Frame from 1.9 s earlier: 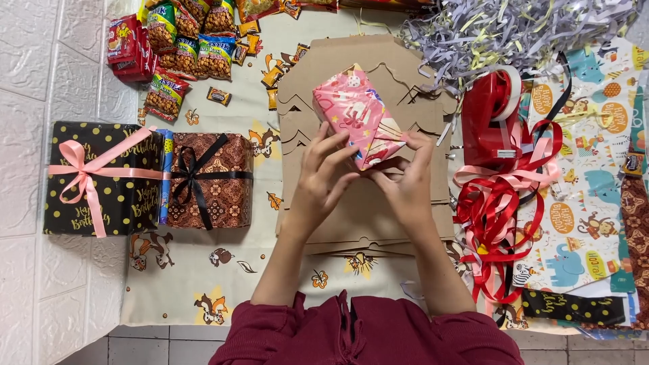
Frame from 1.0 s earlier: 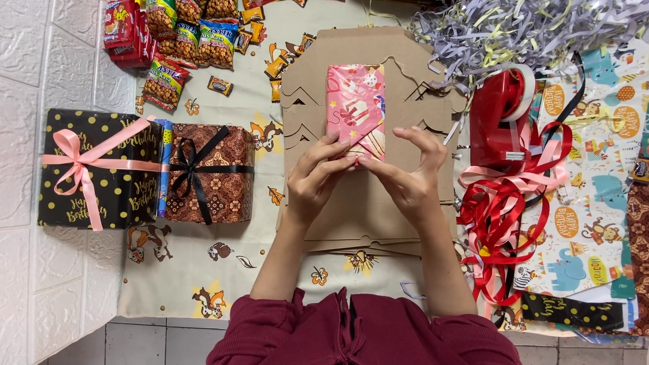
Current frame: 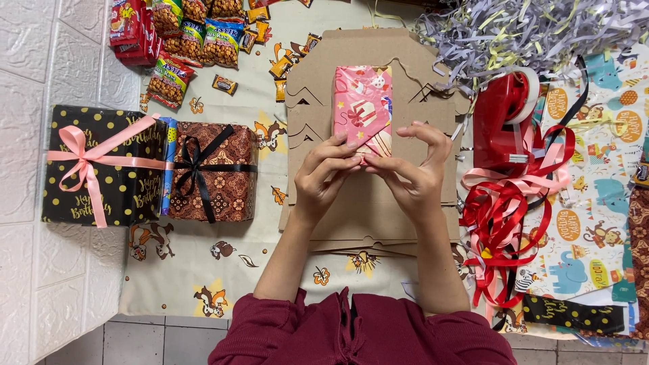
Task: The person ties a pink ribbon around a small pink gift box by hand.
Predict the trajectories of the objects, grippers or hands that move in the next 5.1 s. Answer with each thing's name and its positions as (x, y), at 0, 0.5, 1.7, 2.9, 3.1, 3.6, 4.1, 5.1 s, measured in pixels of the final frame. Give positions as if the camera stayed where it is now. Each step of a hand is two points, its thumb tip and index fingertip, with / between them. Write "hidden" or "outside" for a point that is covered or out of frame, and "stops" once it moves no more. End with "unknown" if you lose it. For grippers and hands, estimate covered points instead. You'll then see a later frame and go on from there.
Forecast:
small pink gift box: (363, 114) (365, 114) (356, 126) (370, 154) (367, 146) (365, 140) (365, 137) (365, 144)
left hand: (359, 165)/(358, 159) (359, 165)/(358, 160) (328, 177)/(324, 142) (334, 159)/(318, 127) (339, 170)/(329, 131) (344, 177)/(324, 134) (345, 170)/(323, 132) (339, 174)/(323, 136)
right hand: (366, 164)/(369, 158) (368, 162)/(371, 163) (397, 170)/(393, 142) (399, 175)/(408, 148) (397, 164)/(406, 140) (381, 166)/(407, 132) (383, 167)/(405, 133) (386, 171)/(406, 138)

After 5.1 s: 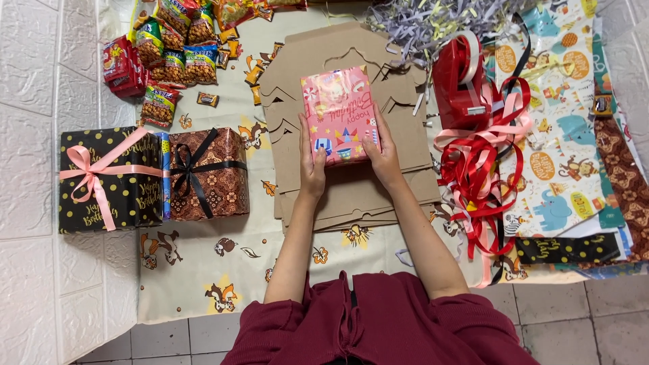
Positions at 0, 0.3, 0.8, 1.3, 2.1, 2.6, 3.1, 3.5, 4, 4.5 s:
small pink gift box: (341, 117) (342, 118) (345, 119) (353, 122) (339, 126) stops
pink satin ribbon: (487, 136) (487, 136) (487, 136) (503, 142) (467, 155) (411, 195) (376, 138) (341, 149) (380, 158) (372, 166)
left hand: (322, 148)/(303, 117) (322, 150)/(305, 119) (327, 153)/(319, 131) (321, 161)/(327, 153) (426, 212)/(420, 162) (365, 200)/(362, 197) (249, 132)/(249, 140) (273, 134)/(265, 113) (298, 156)/(297, 169) (287, 178)/(265, 169)
right hand: (363, 136)/(375, 105) (365, 138)/(376, 107) (379, 139)/(381, 114) (493, 145)/(511, 137) (429, 187)/(426, 181) (426, 192)/(422, 184) (423, 140)/(423, 129) (362, 157)/(357, 157) (442, 140)/(434, 132) (531, 141)/(533, 142)

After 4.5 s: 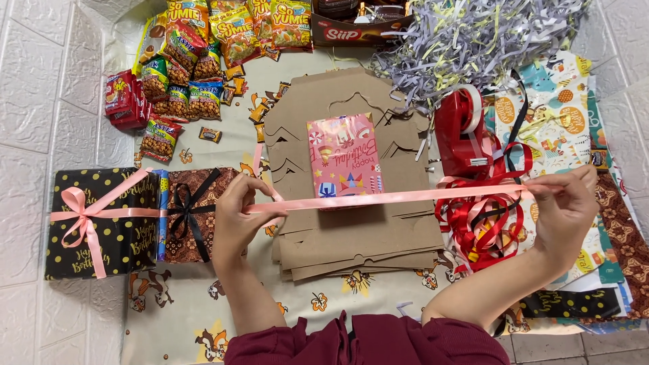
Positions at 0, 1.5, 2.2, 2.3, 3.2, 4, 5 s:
small pink gift box: (345, 161) (345, 161) (345, 161) (345, 161) (363, 218) (338, 159) (331, 181)
pink satin ribbon: (375, 199) (357, 159) (356, 154) (356, 153) (350, 149) (387, 146) (393, 149)
left hand: (290, 208)/(269, 198) (292, 172)/(291, 179) (300, 166)/(302, 171) (299, 164)/(303, 169) (300, 145)/(304, 148) (300, 153)/(300, 160) (274, 173)/(268, 169)
right hand: (530, 181)/(532, 182) (491, 138)/(498, 154) (382, 183)/(382, 165) (371, 209)/(367, 166) (404, 254)/(391, 222) (360, 195)/(366, 159) (448, 138)/(453, 135)

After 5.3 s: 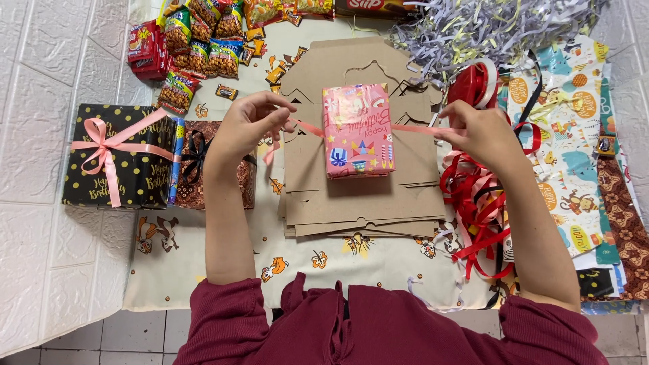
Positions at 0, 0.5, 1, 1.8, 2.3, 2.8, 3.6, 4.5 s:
pink satin ribbon: (404, 128) (336, 90) (347, 64) (378, 43) (378, 49) (365, 51) (365, 79) (355, 137)
left hand: (290, 114)/(295, 107) (332, 81)/(348, 56) (343, 45)/(359, 43) (373, 30)/(385, 30) (396, 59)/(380, 67) (361, 30)/(386, 34) (364, 68)/(386, 60) (281, 178)/(296, 186)
right hand: (438, 135)/(444, 118) (414, 102)/(390, 93) (394, 75)/(392, 71) (362, 63)/(356, 68) (382, 17)/(382, 11) (385, 68)/(384, 70) (375, 79)/(369, 57) (389, 79)/(386, 69)

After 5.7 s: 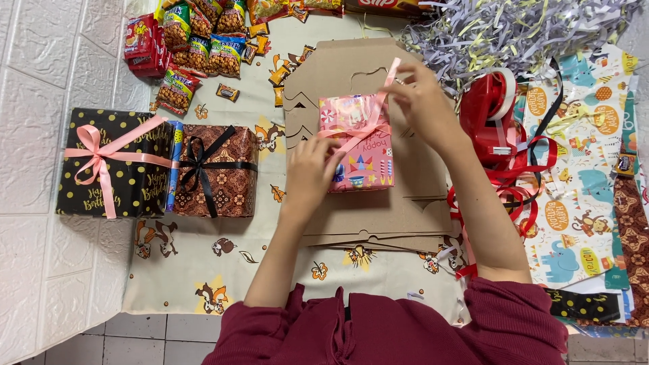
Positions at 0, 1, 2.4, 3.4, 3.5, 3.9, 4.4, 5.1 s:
small pink gift box: (357, 143) (357, 143) (357, 143) (350, 154) (350, 154) (350, 149) (349, 144) (346, 145)
pink satin ribbon: (363, 133) (359, 133) (353, 134) (349, 140) stops
left hand: (344, 154)/(339, 146) (364, 149)/(356, 145) (356, 146)/(353, 151) (333, 156)/(327, 149) (333, 159)/(329, 157) (333, 164)/(342, 158) (349, 175)/(343, 169) (345, 156)/(330, 158)
right hand: (393, 102)/(382, 97) (359, 123)/(351, 116) (349, 101)/(354, 107) (358, 111)/(361, 116) stops

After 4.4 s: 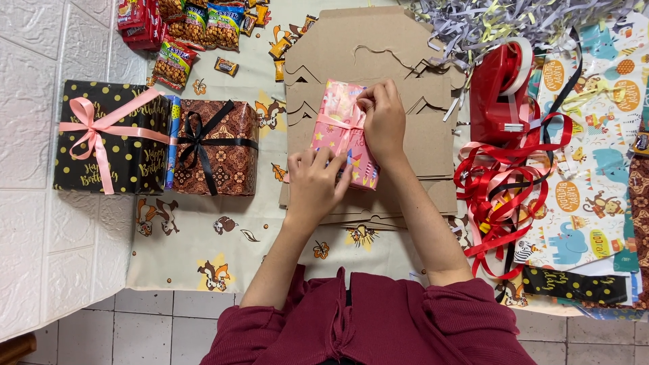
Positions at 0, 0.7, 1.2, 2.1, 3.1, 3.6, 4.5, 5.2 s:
left hand: (351, 165)/(344, 159) (346, 144)/(331, 147) (343, 143)/(332, 131) (320, 174)/(318, 159) (357, 112)/(360, 106) (347, 102)/(349, 98) (343, 106)/(345, 104) (338, 106)/(339, 102)
right hand: (360, 95)/(362, 102) (358, 98)/(361, 102) (359, 97)/(360, 103) (353, 98)/(356, 103) (356, 99)/(359, 102) (354, 99)/(357, 102) (355, 95)/(360, 92) (346, 153)/(339, 132)

